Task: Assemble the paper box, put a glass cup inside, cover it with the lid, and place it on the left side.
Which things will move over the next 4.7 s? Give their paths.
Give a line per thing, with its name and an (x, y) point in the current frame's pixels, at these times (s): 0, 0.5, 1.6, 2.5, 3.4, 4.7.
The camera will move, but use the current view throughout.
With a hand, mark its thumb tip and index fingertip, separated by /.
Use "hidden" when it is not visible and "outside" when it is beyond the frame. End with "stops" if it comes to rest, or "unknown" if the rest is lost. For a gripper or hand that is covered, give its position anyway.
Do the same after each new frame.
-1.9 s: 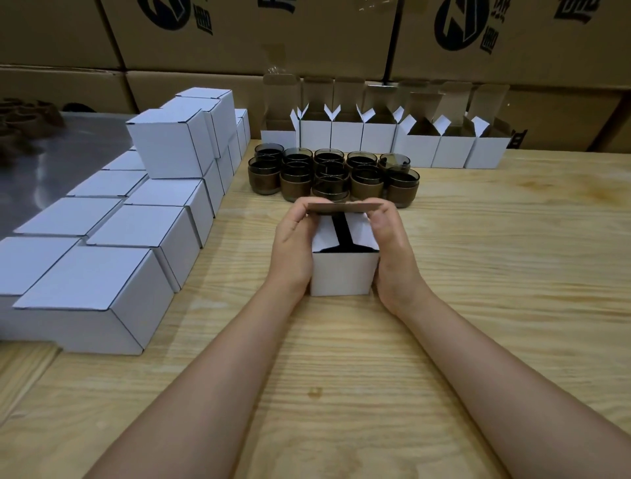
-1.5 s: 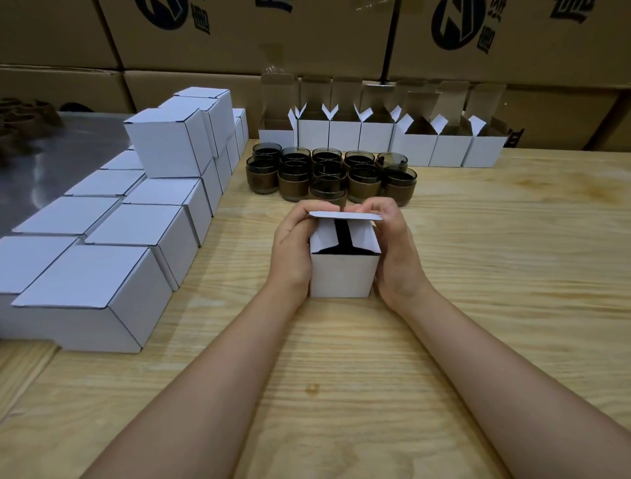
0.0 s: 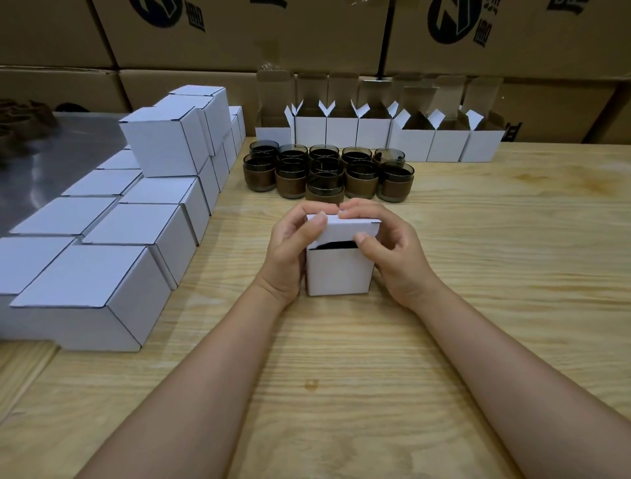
white paper box: (340, 256) (339, 257) (340, 252) (162, 139) (142, 166) (142, 166)
left hand: (328, 220)/(337, 219) (337, 239)/(337, 228) (335, 239)/(341, 191) (196, 147)/(112, 101) (249, 138)/(226, 94) (316, 229)/(311, 208)
right hand: (351, 239)/(339, 221) (355, 244)/(338, 233) (361, 236)/(347, 207) (378, 203)/(355, 195) (372, 209)/(347, 204) (271, 123)/(280, 126)

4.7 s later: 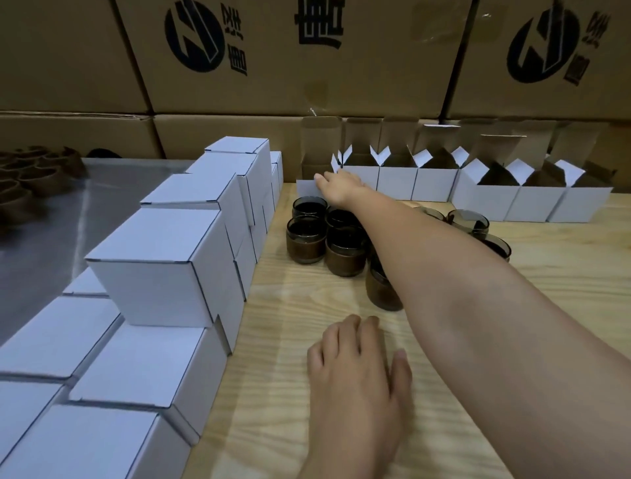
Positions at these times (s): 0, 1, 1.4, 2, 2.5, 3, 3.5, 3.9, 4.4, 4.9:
white paper box: (317, 184) (485, 397) (474, 434) (465, 415) (485, 441) (480, 450) (494, 478) (498, 474) (482, 450) outside
left hand: (401, 360)/(378, 303) (431, 344)/(373, 281) (444, 351)/(401, 297) (429, 348)/(400, 300) (388, 311)/(389, 384) (384, 333)/(405, 326) (397, 356)/(417, 354) (399, 353)/(409, 317) (403, 360)/(411, 313) (508, 427)/(435, 313)
right hand: (318, 176)/(326, 177) (484, 331)/(484, 293) (476, 342)/(459, 323) (492, 334)/(482, 336) (487, 349)/(467, 306) (499, 366)/(464, 327) (485, 346)/(457, 311) (496, 328)/(478, 328) (441, 280)/(444, 286) (516, 270)/(485, 273)

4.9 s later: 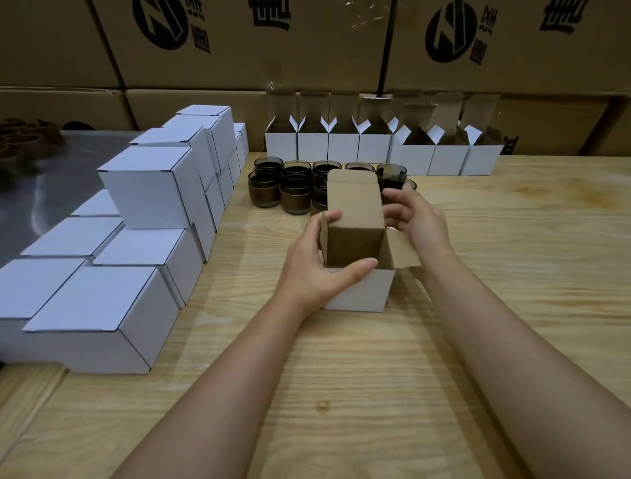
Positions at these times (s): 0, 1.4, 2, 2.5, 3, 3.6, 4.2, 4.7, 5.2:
white paper box: (357, 271) (344, 251) (351, 255) (350, 256) (350, 254) (351, 251) stops
smoked glass cup with brown sleeve: hidden (406, 197) (347, 221) (341, 239) (345, 237) hidden hidden hidden hidden
left hand: (373, 260)/(342, 211) (348, 272)/(319, 200) (351, 275)/(328, 204) (351, 275)/(328, 204) (350, 271)/(319, 193) (351, 262)/(347, 210) (350, 258)/(346, 217) (345, 261)/(315, 224) (348, 261)/(321, 216)
right hand: (402, 188)/(384, 192) (400, 178)/(427, 159) (345, 213)/(346, 184) (346, 242)/(345, 250) (398, 204)/(386, 188) (358, 224)/(353, 199) (362, 220)/(364, 213) (356, 225)/(359, 213) (350, 241)/(358, 227)

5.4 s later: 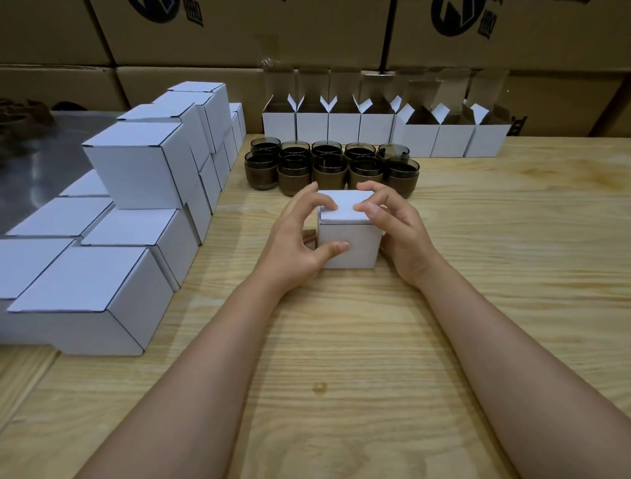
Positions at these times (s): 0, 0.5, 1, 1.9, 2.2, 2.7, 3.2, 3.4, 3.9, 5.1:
white paper box: (349, 230) (349, 229) (329, 231) (110, 194) (103, 200) stops
white paper box: (415, 133) (415, 133) (415, 133) (415, 133) (415, 133) (415, 133) (415, 133) (411, 130) (416, 126) (360, 232)
left hand: (350, 243)/(340, 206) (334, 212)/(335, 220) (354, 234)/(311, 200) (139, 178)/(72, 154) (240, 162)/(211, 110) (349, 244)/(338, 220) (349, 242)/(339, 216) (350, 240)/(340, 214) (351, 243)/(341, 216) (360, 255)/(336, 193)
right hand: (362, 211)/(359, 216) (368, 213)/(355, 200) (374, 199)/(351, 201) (366, 206)/(348, 206) (367, 205)/(349, 205) (356, 216)/(344, 214) (440, 118)/(418, 131) (419, 104)/(409, 132) (411, 105)/(412, 128) (389, 182)/(391, 172)

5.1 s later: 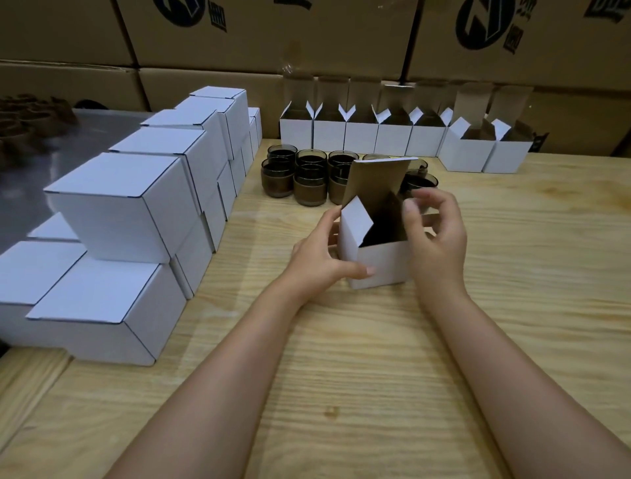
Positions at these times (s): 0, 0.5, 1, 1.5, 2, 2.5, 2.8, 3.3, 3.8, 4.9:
white paper box: (377, 249) (377, 252) (365, 253) (370, 256) (371, 259) (363, 250) (363, 249) (363, 248) (362, 253) (360, 252)
smoked glass cup with brown sleeve: (421, 184) (421, 184) (421, 184) (421, 184) (421, 184) (418, 191) (429, 203) (439, 149) (371, 201) (358, 233)
left hand: (376, 274)/(353, 208) (368, 272)/(355, 205) (328, 223)/(334, 201) (338, 234)/(344, 201) (352, 242)/(342, 207) (345, 236)/(326, 200) (345, 235)/(327, 200) (346, 231)/(328, 198) (338, 204)/(332, 198) (342, 206)/(334, 198)
right hand: (410, 202)/(413, 191) (418, 216)/(411, 216) (396, 228)/(386, 198) (401, 229)/(386, 193) (455, 185)/(446, 174) (423, 195)/(425, 179) (420, 195)/(421, 201) (432, 126)/(443, 117) (348, 172)/(372, 173) (406, 207)/(398, 195)

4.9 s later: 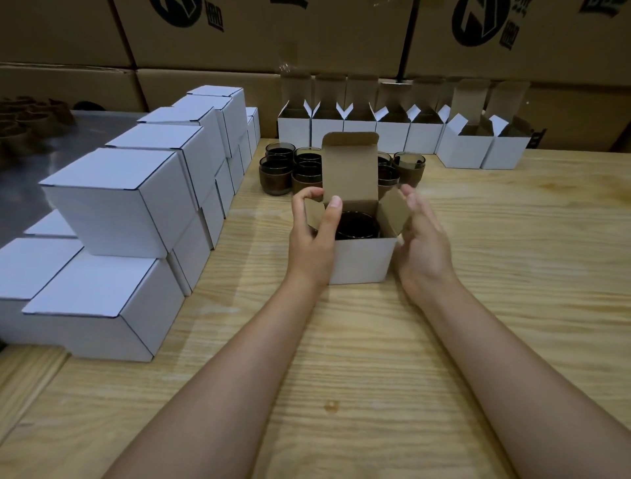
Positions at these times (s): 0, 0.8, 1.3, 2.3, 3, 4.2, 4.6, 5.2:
white paper box: (359, 246) (360, 245) (361, 245) (360, 246) (359, 245) (208, 244) (135, 238) (88, 235)
left hand: (340, 199)/(332, 192) (343, 211)/(323, 190) (321, 201)/(346, 203) (370, 214)/(364, 210) (348, 220)/(360, 225) (252, 262)/(190, 179) unknown
right hand: (404, 201)/(396, 189) (368, 213)/(372, 196) (380, 207)/(367, 209) (371, 213)/(362, 217) (370, 226)/(370, 233) (385, 236)/(351, 236) (377, 244)/(351, 237) (374, 246)/(350, 240)

